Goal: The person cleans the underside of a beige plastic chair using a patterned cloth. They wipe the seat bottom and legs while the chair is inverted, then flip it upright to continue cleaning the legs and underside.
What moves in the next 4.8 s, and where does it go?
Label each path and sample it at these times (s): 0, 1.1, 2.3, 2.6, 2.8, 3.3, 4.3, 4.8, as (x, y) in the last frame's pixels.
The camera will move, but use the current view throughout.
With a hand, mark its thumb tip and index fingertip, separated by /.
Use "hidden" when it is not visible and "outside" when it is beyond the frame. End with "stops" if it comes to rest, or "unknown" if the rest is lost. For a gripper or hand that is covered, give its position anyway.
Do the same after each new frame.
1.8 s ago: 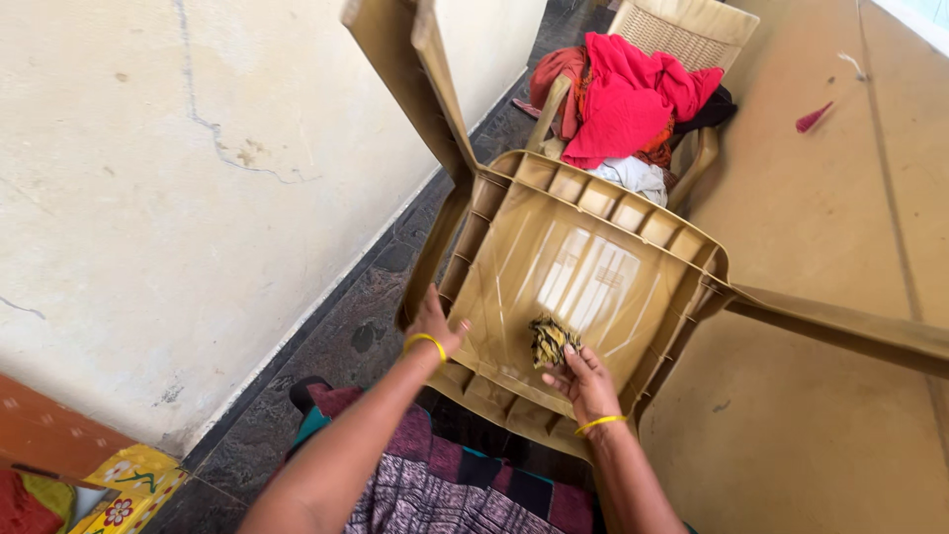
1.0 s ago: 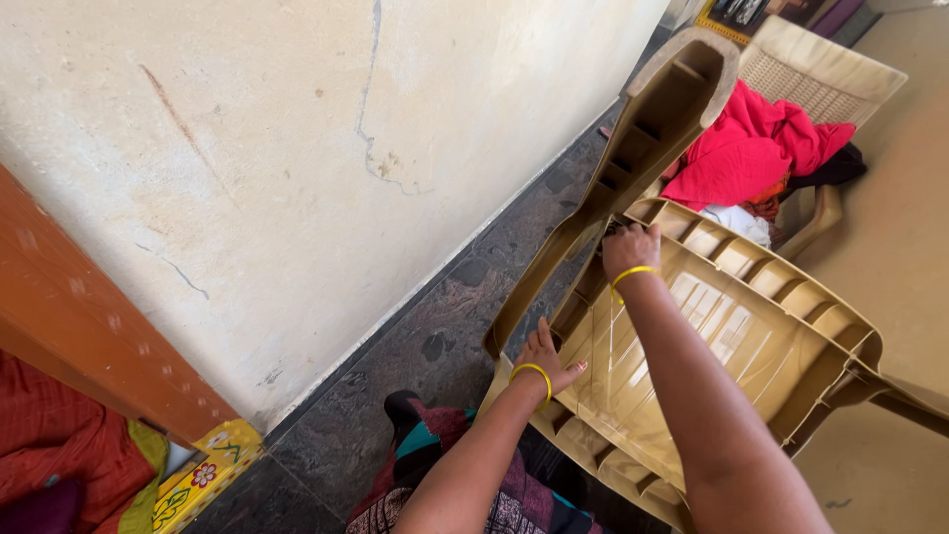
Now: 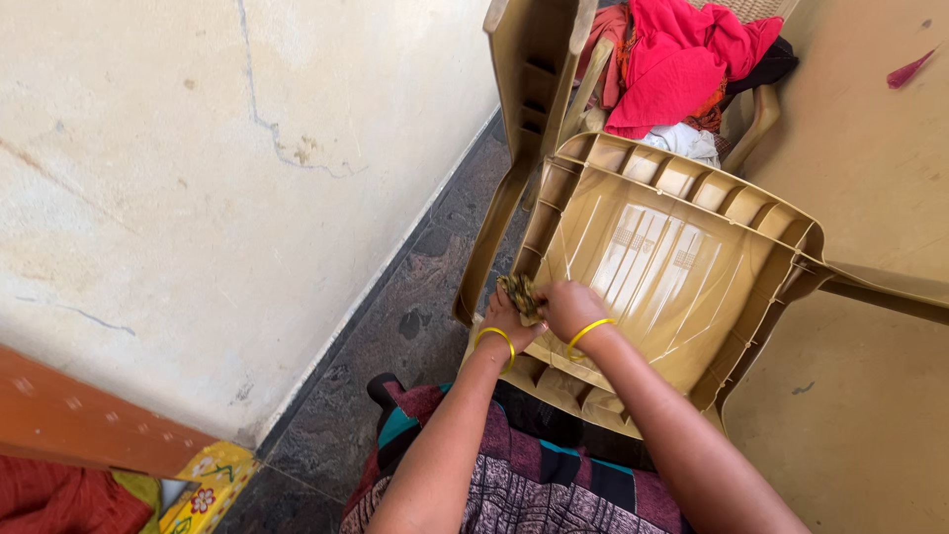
beige plastic chair: (645, 279) (641, 292) (639, 289) (640, 288) (639, 290) (641, 286) (639, 294) (661, 268)
yellow and black patterned cloth: (520, 297) (673, 223) (525, 335) (629, 321) (666, 342) (680, 338) (727, 285) (691, 381)
left hand: (551, 327)/(499, 277) (545, 331)/(497, 280) (530, 301)/(492, 277) (541, 306)/(494, 277) (542, 311)/(494, 278) (543, 314)/(496, 276) (541, 311)/(495, 283) (554, 303)/(506, 275)
right hand: (545, 313)/(542, 305) (675, 260)/(678, 236) (528, 359)/(527, 352) (679, 324)/(682, 299) (660, 338)/(677, 326) (665, 347)/(679, 332) (705, 293)/(730, 269) (663, 387)/(678, 399)

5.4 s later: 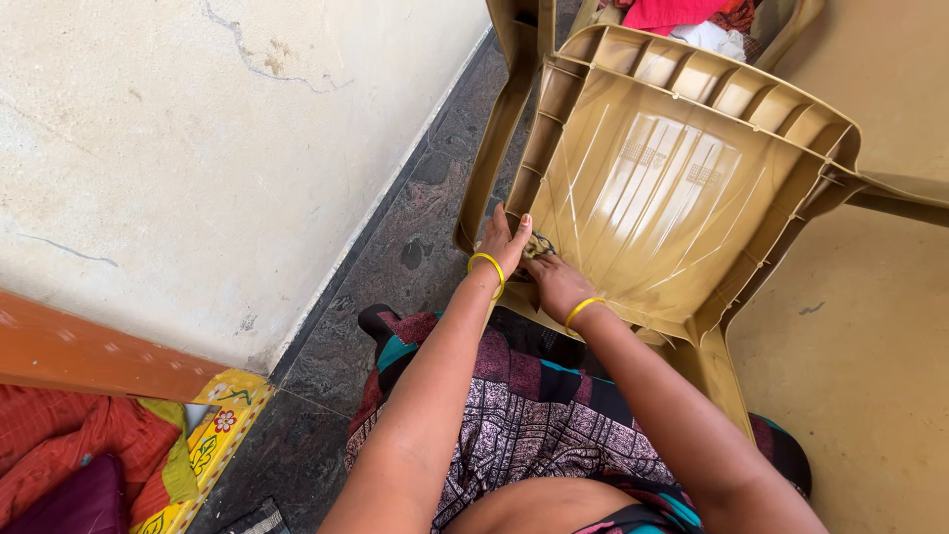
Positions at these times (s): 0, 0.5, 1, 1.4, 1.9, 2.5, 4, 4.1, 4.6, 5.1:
yellow and black patterned cloth: (537, 248) (675, 321) (697, 253) (679, 282) (837, 132) (840, 150) (786, 234) (782, 227) (741, 294) (737, 294)
left hand: (529, 217)/(497, 200) (543, 234)/(497, 199) (565, 286)/(587, 241) unknown
right hand: (536, 288)/(522, 260) (693, 335)/(678, 327) (718, 234)/(722, 216) (696, 289)/(699, 263) (825, 166)/(851, 138) (842, 179)/(850, 160) (765, 259)/(776, 252) (760, 257)/(770, 242) (725, 322)/(735, 295) (731, 332)/(732, 299)

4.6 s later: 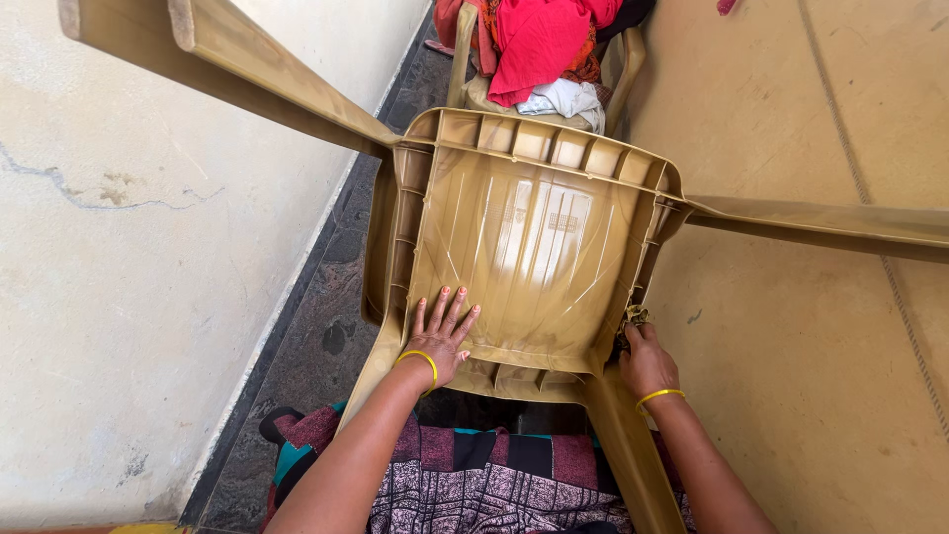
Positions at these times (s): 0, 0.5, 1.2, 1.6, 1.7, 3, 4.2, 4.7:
yellow and black patterned cloth: (632, 322) (631, 322) (624, 362) (614, 476) (613, 409) (575, 193) (508, 342) (502, 280)
left hand: (467, 349)/(478, 304) (467, 353)/(478, 306) (469, 352)/(481, 304) (472, 354)/(485, 305) (474, 356)/(485, 302) (473, 372)/(486, 306) (415, 283)/(386, 261) (424, 284)/(401, 266)
right hand: (624, 352)/(628, 324) (634, 359)/(628, 327) (644, 393)/(626, 375) (663, 467)/(613, 458) (649, 378)/(613, 367) (561, 226)/(572, 189) (526, 344)/(525, 340) (542, 247)/(534, 233)

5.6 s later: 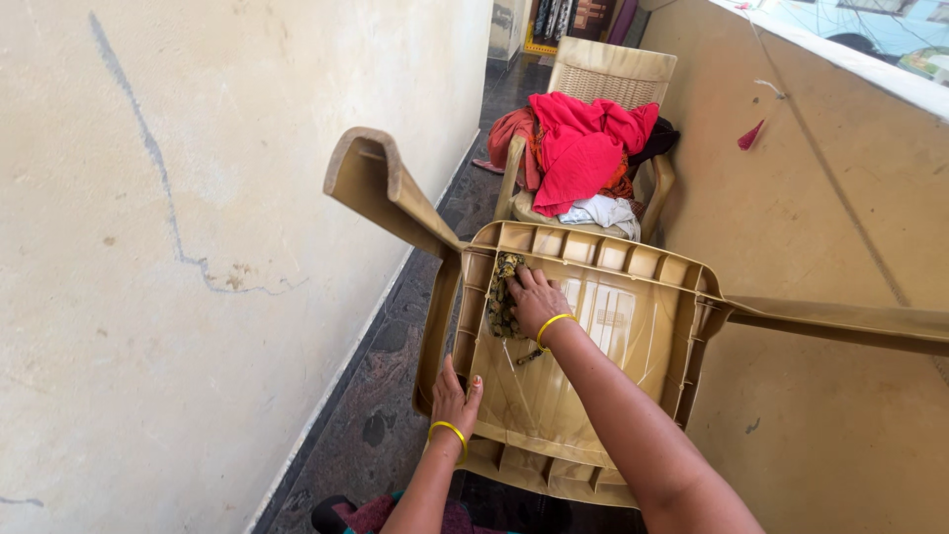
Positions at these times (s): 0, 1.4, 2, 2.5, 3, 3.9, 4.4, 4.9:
beige plastic chair: (578, 356) (575, 350) (581, 359) (581, 358) (578, 343) (575, 349) (599, 364) (610, 383)
yellow and black patterned cloth: (506, 297) (511, 426) (614, 332) (504, 292) (486, 413) (534, 419) (504, 430) (513, 426)
left hand: (480, 378)/(445, 356) (484, 376)/(445, 349) (490, 378)/(448, 350) (489, 380)/(446, 354) (483, 369)/(445, 345) (480, 375)/(444, 348) (370, 251)/(287, 200) (391, 143)/(442, 150)
right hand: (514, 310)/(510, 277) (523, 453)/(528, 456) (602, 350)/(612, 329) (512, 298)/(503, 274) (508, 437)/(498, 426) (547, 454)/(537, 441) (527, 467)/(510, 447) (533, 467)/(516, 443)

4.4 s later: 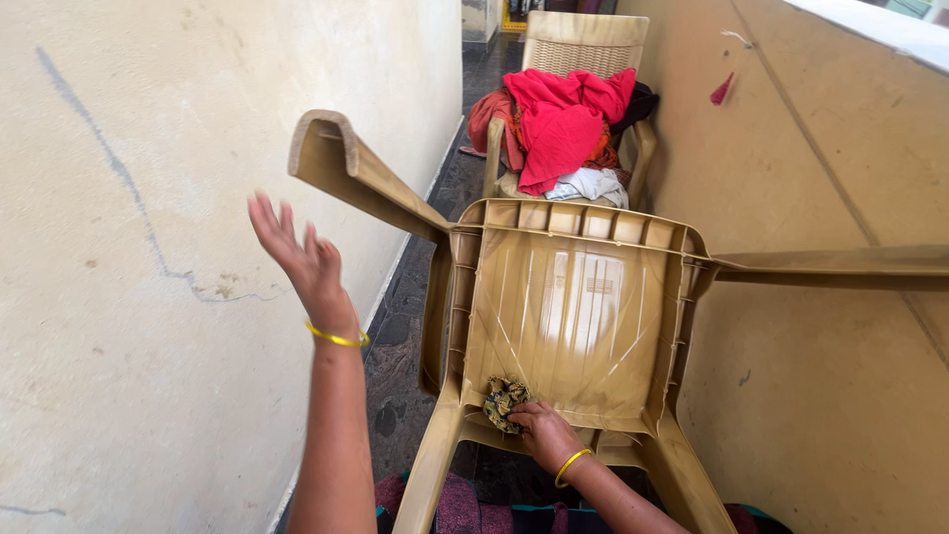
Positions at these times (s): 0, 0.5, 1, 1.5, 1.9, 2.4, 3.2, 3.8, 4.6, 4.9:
beige plastic chair: (571, 326) (567, 335) (546, 313) (488, 268) (478, 264) (488, 288) (465, 306) (494, 338) (528, 404) (539, 456)
yellow and black patterned cloth: (504, 403) (513, 400) (496, 522) (588, 466) (617, 408) (546, 412) (597, 344) (636, 294) (786, 386) (774, 396)
left hand: (335, 241)/(253, 203) (319, 132)/(380, 135) (294, 104)/(327, 118) (296, 88)/(304, 76) (274, 79)/(288, 97) (526, 205)/(486, 145) (730, 168)/(686, 123) (302, 250)/(279, 247) (317, 461)/(321, 437) (331, 479)/(329, 440)
right hand: (529, 436)/(511, 419) (536, 436)/(517, 416) (491, 472)/(486, 482) (583, 425)/(554, 428) (657, 404)/(630, 398) (545, 393)/(550, 373) (642, 267)/(651, 257) (682, 249)/(674, 249) (752, 304)/(750, 296) (767, 356)/(763, 343)

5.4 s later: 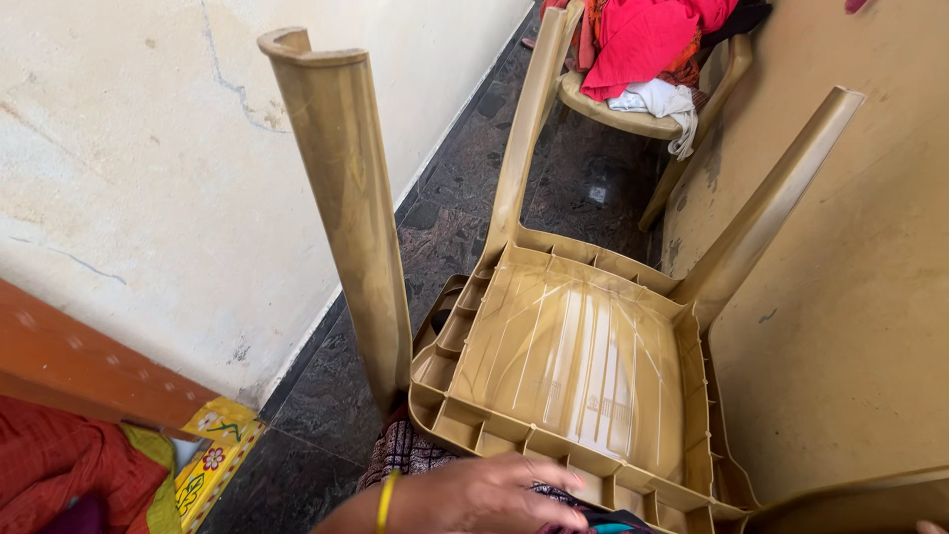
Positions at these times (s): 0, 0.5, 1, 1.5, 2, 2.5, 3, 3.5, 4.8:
beige plastic chair: (578, 371) (578, 371) (573, 389) (576, 369) (570, 376) (576, 381) (572, 368) (572, 366) (593, 366)
yellow and black patterned cloth: (798, 379) (774, 391) (600, 333) (640, 315) (506, 312) (646, 339) (616, 460) (506, 351) (562, 265)
left hand: outside/(578, 520) (449, 464)/(463, 467) (545, 296)/(540, 265) (514, 275)/(505, 264) (496, 271)/(497, 266) (509, 294)/(510, 286) (515, 278)/(513, 276) (471, 252)/(500, 259) (554, 232)/(553, 232)
right hand: (835, 401)/(825, 381) (819, 360)/(798, 336) (634, 365)/(627, 345) (637, 320)/(646, 322) (518, 335)/(508, 322) (663, 376)/(656, 355) (625, 469)/(626, 466) (522, 351)/(525, 349) (628, 300)/(626, 299)

